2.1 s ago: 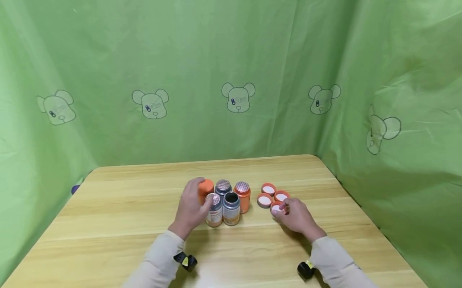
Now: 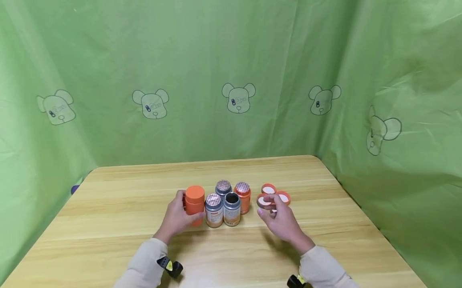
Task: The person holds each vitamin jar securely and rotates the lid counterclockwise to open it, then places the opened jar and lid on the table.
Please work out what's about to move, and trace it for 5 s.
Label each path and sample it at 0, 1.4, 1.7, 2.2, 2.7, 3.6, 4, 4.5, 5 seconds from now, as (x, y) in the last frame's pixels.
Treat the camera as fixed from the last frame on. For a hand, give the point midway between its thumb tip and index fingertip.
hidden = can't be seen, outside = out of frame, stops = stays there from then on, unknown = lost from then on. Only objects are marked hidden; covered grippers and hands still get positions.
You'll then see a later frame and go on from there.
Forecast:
orange vitamin jar: (195, 210) (234, 230) stops
orange screw lid: (195, 194) (247, 221) stops
left hand: (210, 202) (251, 226) (251, 225) (252, 227) stops
right hand: (271, 203) (251, 218) (250, 218) (251, 217) (253, 217) (253, 217) (251, 219) (251, 219) (254, 215)

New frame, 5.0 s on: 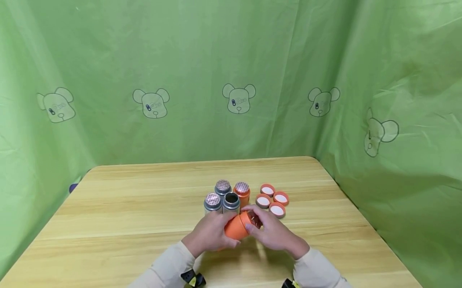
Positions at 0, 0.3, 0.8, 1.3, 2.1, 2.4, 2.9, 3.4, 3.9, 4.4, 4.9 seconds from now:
orange vitamin jar: (234, 229) (234, 228) (235, 229) (233, 232) (230, 239) (230, 241) (232, 232) stops
orange screw lid: (248, 220) (247, 220) (247, 221) (245, 224) (242, 231) (241, 233) (246, 225) stops
left hand: (251, 229) (250, 230) (251, 230) (249, 233) (246, 241) (246, 242) (246, 230) (249, 229) stops

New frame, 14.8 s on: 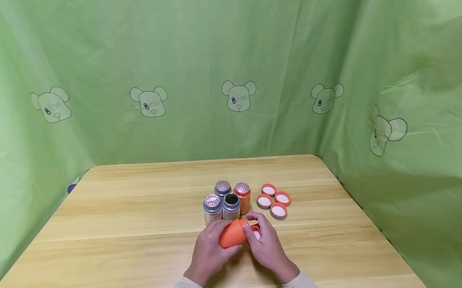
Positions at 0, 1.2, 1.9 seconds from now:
orange vitamin jar: (232, 234) (223, 225) (196, 206)
orange screw lid: (254, 234) (260, 230) (264, 222)
left hand: (248, 231) (236, 220) (212, 205)
right hand: (255, 219) (273, 222) (274, 215)

